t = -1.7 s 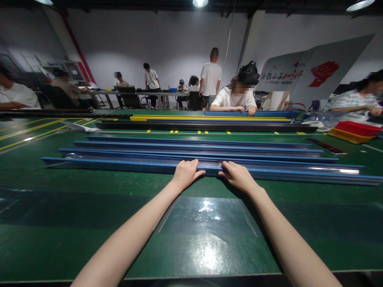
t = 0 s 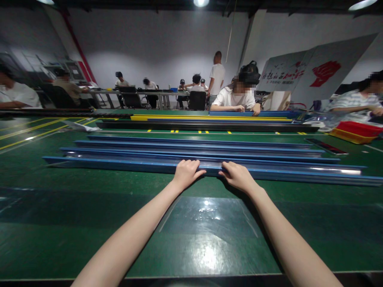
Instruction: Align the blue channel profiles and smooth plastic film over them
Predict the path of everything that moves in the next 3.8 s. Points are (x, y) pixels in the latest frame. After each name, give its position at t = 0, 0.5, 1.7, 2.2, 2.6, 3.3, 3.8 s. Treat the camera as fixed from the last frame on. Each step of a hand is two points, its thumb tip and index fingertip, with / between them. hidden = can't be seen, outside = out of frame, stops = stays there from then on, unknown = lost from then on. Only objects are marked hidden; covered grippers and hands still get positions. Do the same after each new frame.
long blue channel profile with clear film: (215, 169) (215, 169) (215, 169) (215, 169) (214, 169) (226, 169) (228, 168)
right hand: (221, 172)/(223, 171) (220, 172)/(223, 172) (220, 172)/(223, 172) (212, 170)/(215, 170) (214, 169)/(216, 170) (226, 169)/(228, 170) (224, 170)/(226, 170)

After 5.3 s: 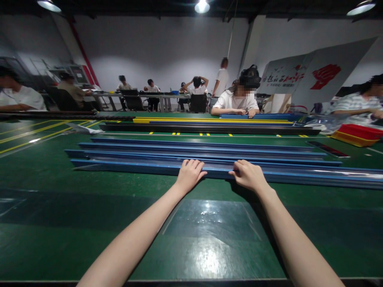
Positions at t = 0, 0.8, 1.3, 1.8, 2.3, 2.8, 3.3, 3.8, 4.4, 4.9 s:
right hand: (231, 171)/(236, 172) (221, 173)/(225, 173) (220, 172)/(225, 173) (221, 173)/(218, 171) (218, 174)/(217, 171) (218, 175)/(218, 170) (218, 175)/(216, 168) (218, 174)/(219, 172) stops

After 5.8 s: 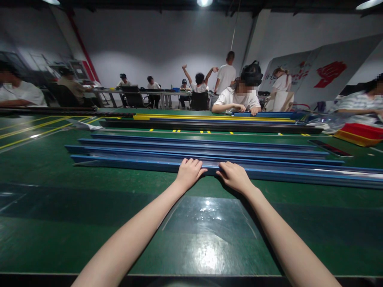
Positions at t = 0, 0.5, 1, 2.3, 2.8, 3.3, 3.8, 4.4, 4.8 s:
long blue channel profile with clear film: (245, 171) (246, 171) (246, 171) (246, 172) (252, 171) (260, 171) (260, 172) (270, 171) (271, 171)
right hand: (218, 172)/(219, 171) (218, 172)/(218, 169) (218, 172)/(220, 171) (214, 169)/(217, 171) (220, 170)/(224, 171) (226, 170)/(231, 171) (215, 170)/(220, 170) (227, 169)/(232, 171) (216, 171)/(221, 170)

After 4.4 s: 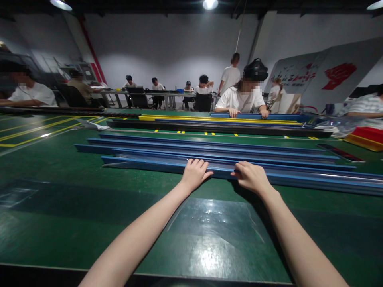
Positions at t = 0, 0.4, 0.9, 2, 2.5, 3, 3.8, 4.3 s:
long blue channel profile with clear film: (277, 175) (278, 175) (279, 177) (286, 178) stops
right hand: (233, 172)/(237, 174) (222, 173)/(226, 172) (222, 172)/(226, 172) (227, 173)/(227, 173) (228, 174)/(225, 173) stops

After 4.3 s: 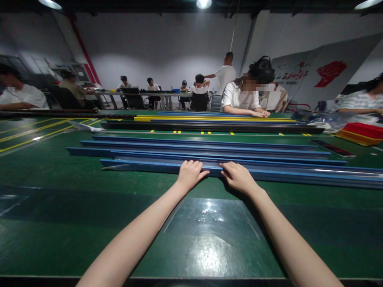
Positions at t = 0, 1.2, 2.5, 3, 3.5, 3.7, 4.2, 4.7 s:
long blue channel profile with clear film: (279, 175) (279, 175) (279, 174) (280, 175) (280, 176) (282, 176) (297, 176) (297, 175)
right hand: (223, 172)/(221, 170) (224, 172)/(223, 174) (215, 171)/(216, 170) (217, 171)/(218, 171) (216, 171)/(218, 171) (218, 171)/(219, 171) (232, 171)/(233, 172) (233, 171)/(234, 172)

